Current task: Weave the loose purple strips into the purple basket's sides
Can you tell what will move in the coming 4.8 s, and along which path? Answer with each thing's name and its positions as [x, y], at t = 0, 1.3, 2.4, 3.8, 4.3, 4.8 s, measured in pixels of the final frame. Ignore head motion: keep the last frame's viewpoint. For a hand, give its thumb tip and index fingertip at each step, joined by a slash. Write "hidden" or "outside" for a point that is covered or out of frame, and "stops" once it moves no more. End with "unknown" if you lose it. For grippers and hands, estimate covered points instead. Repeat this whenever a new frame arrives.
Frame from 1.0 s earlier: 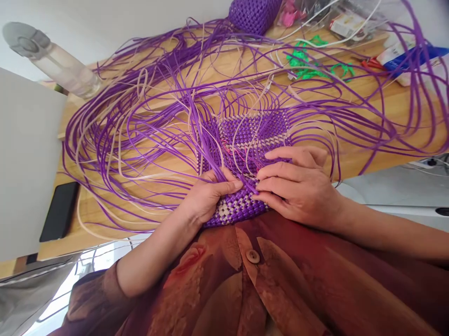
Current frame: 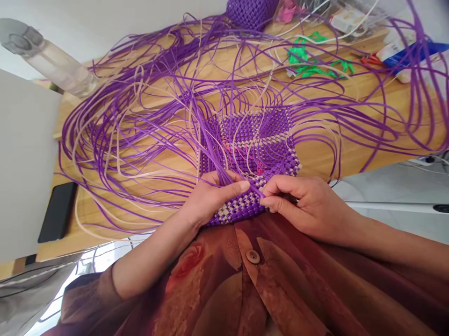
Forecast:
purple and beige woven basket: [247, 166] [248, 178] [239, 176] [240, 175] [243, 172] [241, 178]
long purple plastic strip: [255, 190] [225, 139] [240, 163] [248, 159] [229, 173] [221, 167]
left hand: [250, 185]/[243, 185] [250, 181]/[243, 187] [246, 194]/[243, 186] [248, 193]/[243, 187] [251, 189]/[249, 183] [253, 190]/[244, 188]
right hand: [266, 200]/[269, 206] [221, 113]/[223, 115] [245, 159]/[255, 165] [274, 153]/[254, 152] [247, 199]/[231, 172] [247, 172]/[232, 177]

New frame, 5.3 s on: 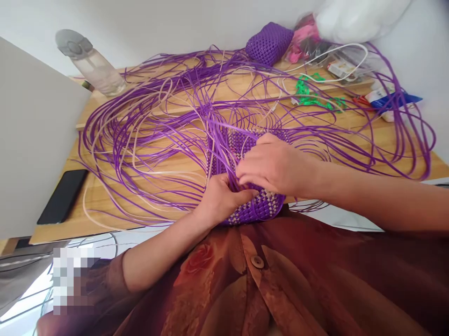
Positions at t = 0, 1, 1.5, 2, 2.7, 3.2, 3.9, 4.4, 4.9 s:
purple and beige woven basket: [249, 182] [249, 174] [249, 176] [250, 179] [248, 180] [246, 180] stops
long purple plastic strip: [234, 168] [245, 177] [261, 185] [269, 165] [250, 186] [237, 174] [245, 170] [242, 183] [243, 176]
left hand: [259, 193]/[249, 192] [255, 185]/[243, 188] [252, 183]/[245, 189] [253, 182]/[240, 187] [253, 187]/[241, 190] [254, 183]/[249, 186] [254, 184]/[241, 187] [254, 187]/[240, 188] [253, 189]/[240, 190]
right hand: [245, 178]/[250, 183] [257, 178]/[262, 188] [264, 211]/[265, 202] [284, 203]/[286, 207] [268, 188]/[265, 197] [245, 176]/[244, 178] [256, 173]/[247, 171] [260, 202]/[263, 209] [248, 175]/[252, 178]

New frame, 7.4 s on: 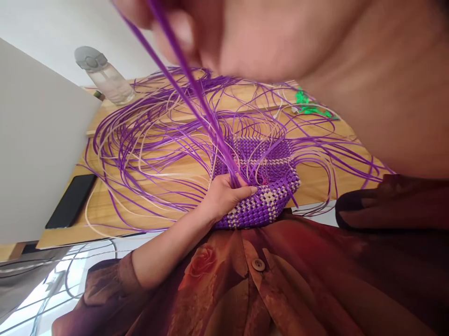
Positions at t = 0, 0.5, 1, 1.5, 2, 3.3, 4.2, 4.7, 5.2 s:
long purple plastic strip: hidden hidden [237, 99] [200, 228] [197, 224] [187, 207] [192, 215] [189, 210] [204, 207]
left hand: [259, 188]/[248, 192] [256, 189]/[247, 187] [257, 191]/[251, 188] [258, 192]/[252, 187] [253, 184]/[249, 181] [253, 186]/[247, 186] [251, 191]/[243, 191] [254, 193]/[246, 192] [260, 192]/[252, 192]

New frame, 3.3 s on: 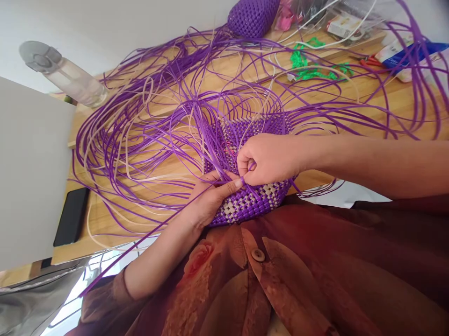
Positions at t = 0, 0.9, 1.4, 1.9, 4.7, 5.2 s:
long purple plastic strip: [175, 215] [180, 224] [174, 222] [193, 212] [67, 209] hidden
left hand: [245, 182]/[240, 181] [245, 186]/[236, 187] [247, 189]/[239, 188] [253, 188]/[245, 186] unknown
right hand: [249, 178]/[250, 181] [257, 195]/[258, 192] [263, 204]/[272, 205] [262, 203]/[272, 205] [273, 165]/[269, 172] unknown

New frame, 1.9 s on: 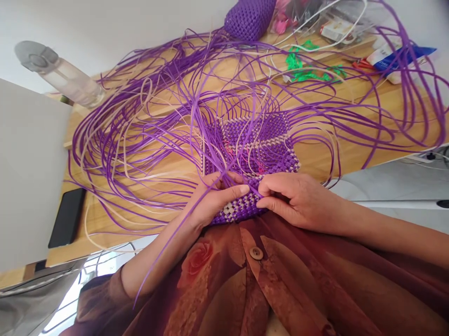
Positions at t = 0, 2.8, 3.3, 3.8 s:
purple and beige woven basket: [248, 168] [240, 174] stops
long purple plastic strip: [191, 211] [65, 207] hidden hidden
right hand: [259, 201]/[268, 203] [268, 163]/[264, 170] unknown

